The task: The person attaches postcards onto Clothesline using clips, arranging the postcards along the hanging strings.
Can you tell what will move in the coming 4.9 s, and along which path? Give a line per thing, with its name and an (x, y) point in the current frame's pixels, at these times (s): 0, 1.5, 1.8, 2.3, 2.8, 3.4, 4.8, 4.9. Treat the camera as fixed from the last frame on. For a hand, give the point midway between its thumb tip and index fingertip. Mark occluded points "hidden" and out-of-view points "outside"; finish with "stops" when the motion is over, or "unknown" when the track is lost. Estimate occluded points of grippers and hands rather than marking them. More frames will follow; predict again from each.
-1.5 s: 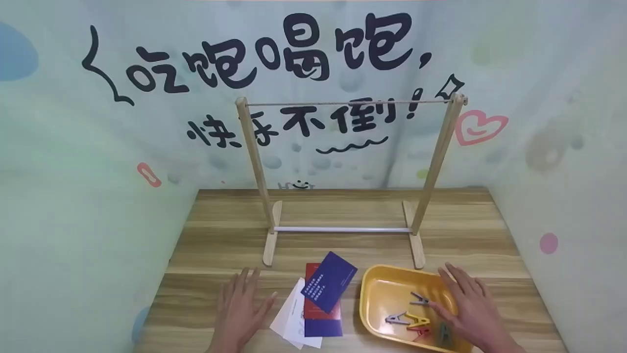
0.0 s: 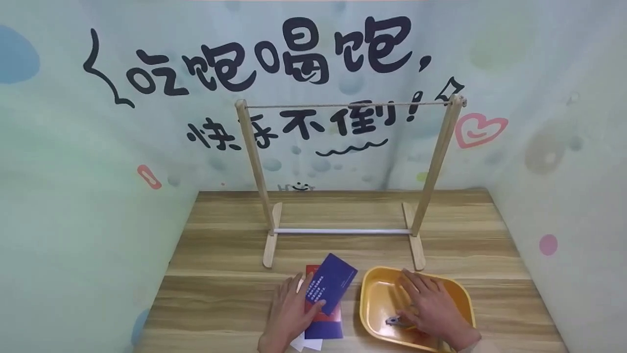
dark blue postcard with small white text: (331, 283) (330, 284) (329, 284) (325, 285) (319, 289) (312, 278) (287, 241) (286, 239)
gray clothes clip: (394, 321) (393, 321) (393, 321) (390, 317) (390, 307) (389, 290) (375, 232) (373, 227)
left hand: (316, 280) (319, 284) (317, 284) (311, 287) (299, 283) (292, 278) (273, 249) (273, 248)
right hand: (397, 288) (397, 312) (397, 308) (396, 306) (398, 303) (386, 282) (371, 221) (371, 215)

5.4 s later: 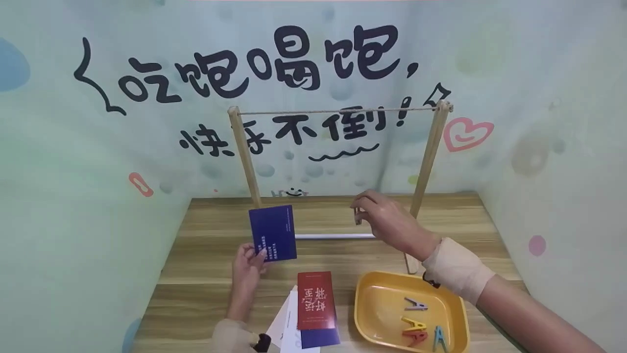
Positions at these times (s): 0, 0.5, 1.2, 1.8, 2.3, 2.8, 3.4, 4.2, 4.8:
dark blue postcard with small white text: (273, 233) (266, 227) (265, 217) (266, 207) (263, 196) (257, 182) (250, 165) (253, 155) (254, 155)
gray clothes clip: (358, 215) (350, 202) (337, 181) (327, 161) (313, 141) (296, 132) (275, 112) (267, 106) (266, 116)
left hand: (261, 243) (255, 235) (252, 226) (254, 215) (251, 204) (246, 191) (241, 177) (243, 167) (244, 167)
right hand: (353, 205) (345, 191) (330, 170) (319, 148) (306, 127) (289, 116) (267, 99) (261, 85) (260, 93)

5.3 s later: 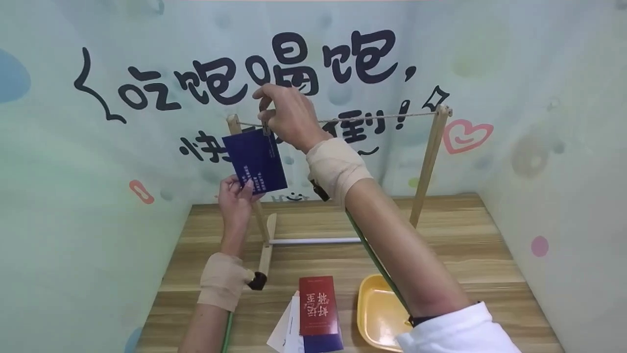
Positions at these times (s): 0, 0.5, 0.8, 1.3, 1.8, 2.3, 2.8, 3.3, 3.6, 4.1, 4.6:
left hand: (246, 172) (248, 172) (244, 178) (241, 185) (243, 194) (259, 208) (269, 221) (279, 234) (282, 239) (288, 243) (299, 256)
right hand: (256, 99) (256, 91) (257, 103) (264, 126) (277, 150) (293, 174) (303, 201) (319, 220) (325, 227) (340, 243) (355, 253)

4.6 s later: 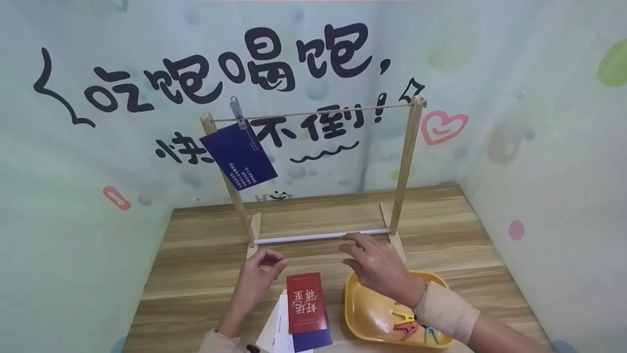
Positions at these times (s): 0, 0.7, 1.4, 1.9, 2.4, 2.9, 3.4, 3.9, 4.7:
red postcard with white characters: (306, 302) (306, 302) (306, 302) (306, 302) (308, 302) (306, 304) (295, 302) (290, 303) (287, 286)
left hand: (283, 253) (296, 268) (295, 286) (293, 295) (287, 298) (285, 300) (281, 297) (275, 298) (279, 288)
right hand: (339, 246) (355, 259) (375, 276) (384, 282) (389, 285) (392, 294) (396, 297) (396, 291) (389, 289)

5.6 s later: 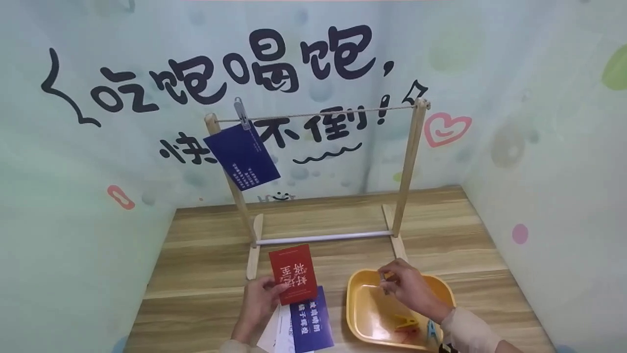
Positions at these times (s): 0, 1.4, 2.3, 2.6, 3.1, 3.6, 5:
red postcard with white characters: (293, 275) (293, 241) (285, 213) (282, 200) (280, 185) (275, 173) (269, 157)
gray clothes clip: (386, 281) (365, 234) (352, 203) (344, 190) (330, 168) (312, 144) (280, 104)
left hand: (285, 278) (282, 246) (276, 218) (272, 204) (271, 191) (268, 179) (263, 164)
right hand: (377, 272) (359, 226) (347, 194) (340, 183) (325, 162) (308, 137) (272, 90)

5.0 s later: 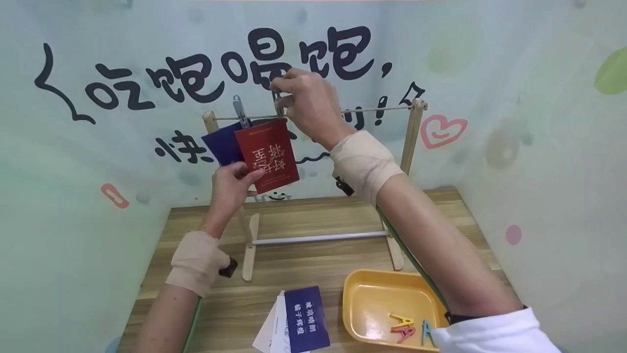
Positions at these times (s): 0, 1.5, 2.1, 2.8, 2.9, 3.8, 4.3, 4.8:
gray clothes clip: (279, 103) (278, 116) stops
left hand: (261, 163) (263, 168) (258, 173) (254, 191) (254, 194) (270, 232) (283, 259) (292, 272)
right hand: (272, 89) (273, 98) (278, 93) (299, 131) (303, 140) (352, 217) (370, 251) (384, 269)

